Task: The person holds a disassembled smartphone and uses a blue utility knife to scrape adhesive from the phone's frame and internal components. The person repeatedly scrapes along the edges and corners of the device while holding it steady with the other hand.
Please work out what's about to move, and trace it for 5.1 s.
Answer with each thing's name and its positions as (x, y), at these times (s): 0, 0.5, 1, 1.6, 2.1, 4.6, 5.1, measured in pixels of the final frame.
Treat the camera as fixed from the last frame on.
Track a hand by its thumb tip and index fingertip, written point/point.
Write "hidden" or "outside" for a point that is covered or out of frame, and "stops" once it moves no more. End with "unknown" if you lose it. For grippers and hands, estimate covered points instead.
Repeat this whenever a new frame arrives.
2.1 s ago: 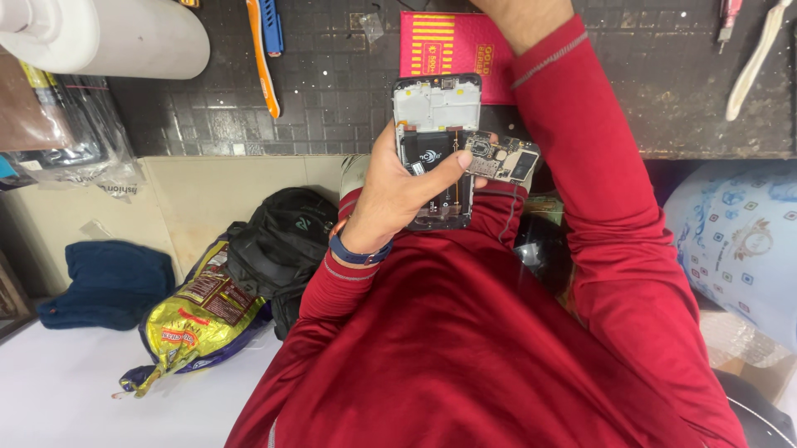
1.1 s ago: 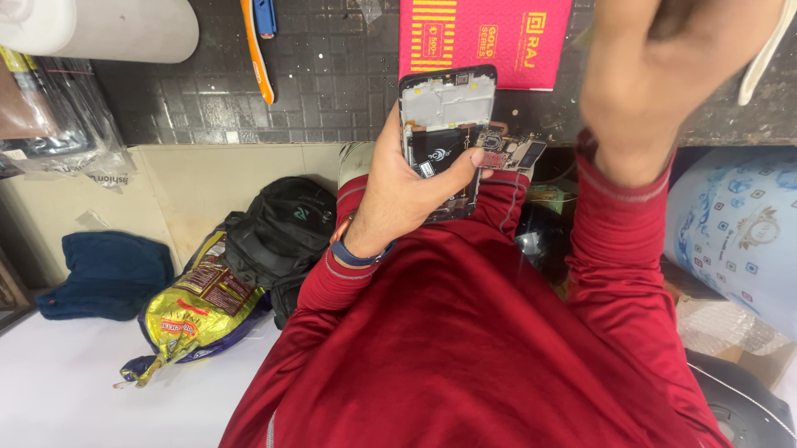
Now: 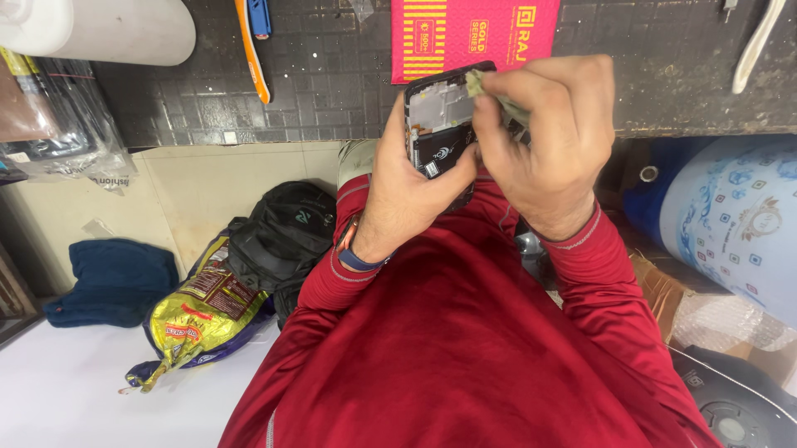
disassembled smartphone: (445, 131) (444, 131) (444, 133) (442, 136) (429, 128) (470, 33) (470, 33)
small greenish cloth: (478, 85) (462, 92) hidden hidden (541, 112) hidden hidden
left hand: (475, 151)/(450, 90) (480, 150)/(452, 97) (476, 151)/(444, 98) (472, 152)/(444, 101) (466, 135)/(441, 95) (438, 118)/(389, 72) (417, 127)/(372, 94)
right hand: (484, 87)/(498, 78) (470, 96)/(478, 96) (458, 99)/(461, 87) (471, 101)/(470, 92) (505, 130)/(558, 72) unknown

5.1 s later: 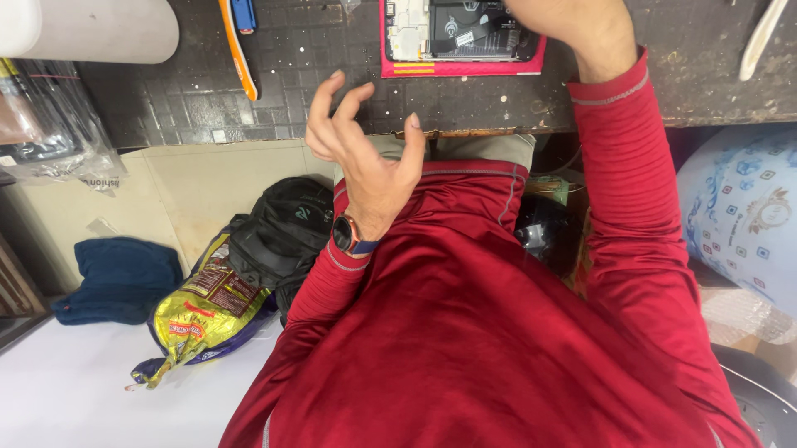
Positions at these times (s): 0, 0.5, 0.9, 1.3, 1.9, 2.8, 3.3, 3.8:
blue utility knife: (244, 15) (244, 15) (244, 15) (244, 15) (244, 15) (244, 15) (265, 22) (285, 29)
left hand: (414, 121)/(366, 88) (411, 127)/(370, 97) (410, 119)/(378, 96) (414, 116)/(395, 101) (278, 57)/(256, 56) outside outside (295, 51)/(280, 31)

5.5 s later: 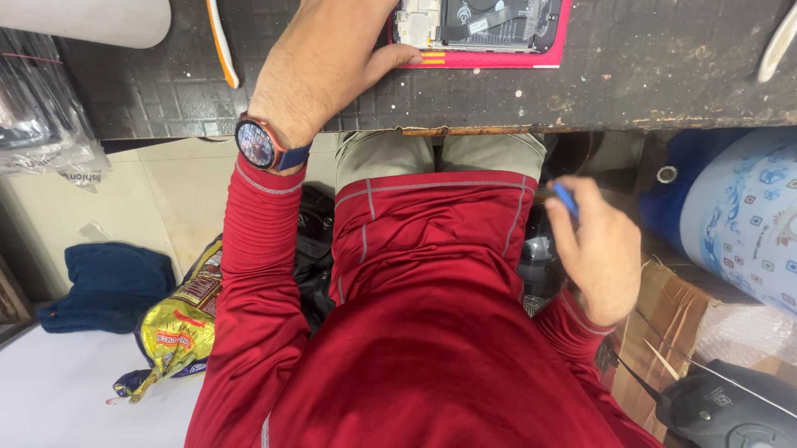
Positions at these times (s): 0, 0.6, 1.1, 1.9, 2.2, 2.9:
disassembled smartphone: (476, 17) (479, 30) (478, 28) (502, 21) (496, 23) (486, 26)
blue utility knife: (565, 199) (567, 66) (555, 49) (599, 87) (585, 105) (618, 105)
left hand: (405, 56)/outside (415, 74)/(403, 7) (432, 82)/(412, 6) (447, 53)/(456, 6) unknown
right hand: (552, 200)/(562, 185) (546, 77)/(577, 33) (550, 58)/(558, 19) (610, 55)/(621, 38) (557, 171)/(635, 31) (567, 86)/(583, 60)

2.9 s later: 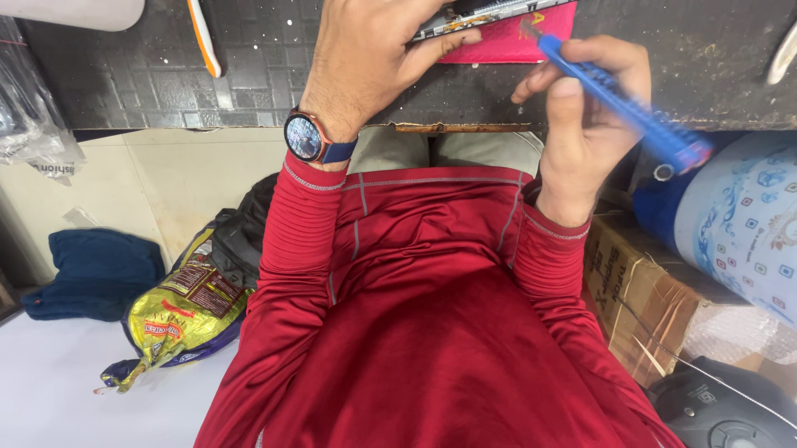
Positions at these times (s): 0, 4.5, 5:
blue utility knife: (620, 102) (583, 74) (588, 70)
right hand: (569, 82)/(586, 54) (519, 33)/(530, 43) (520, 29)/(527, 35)

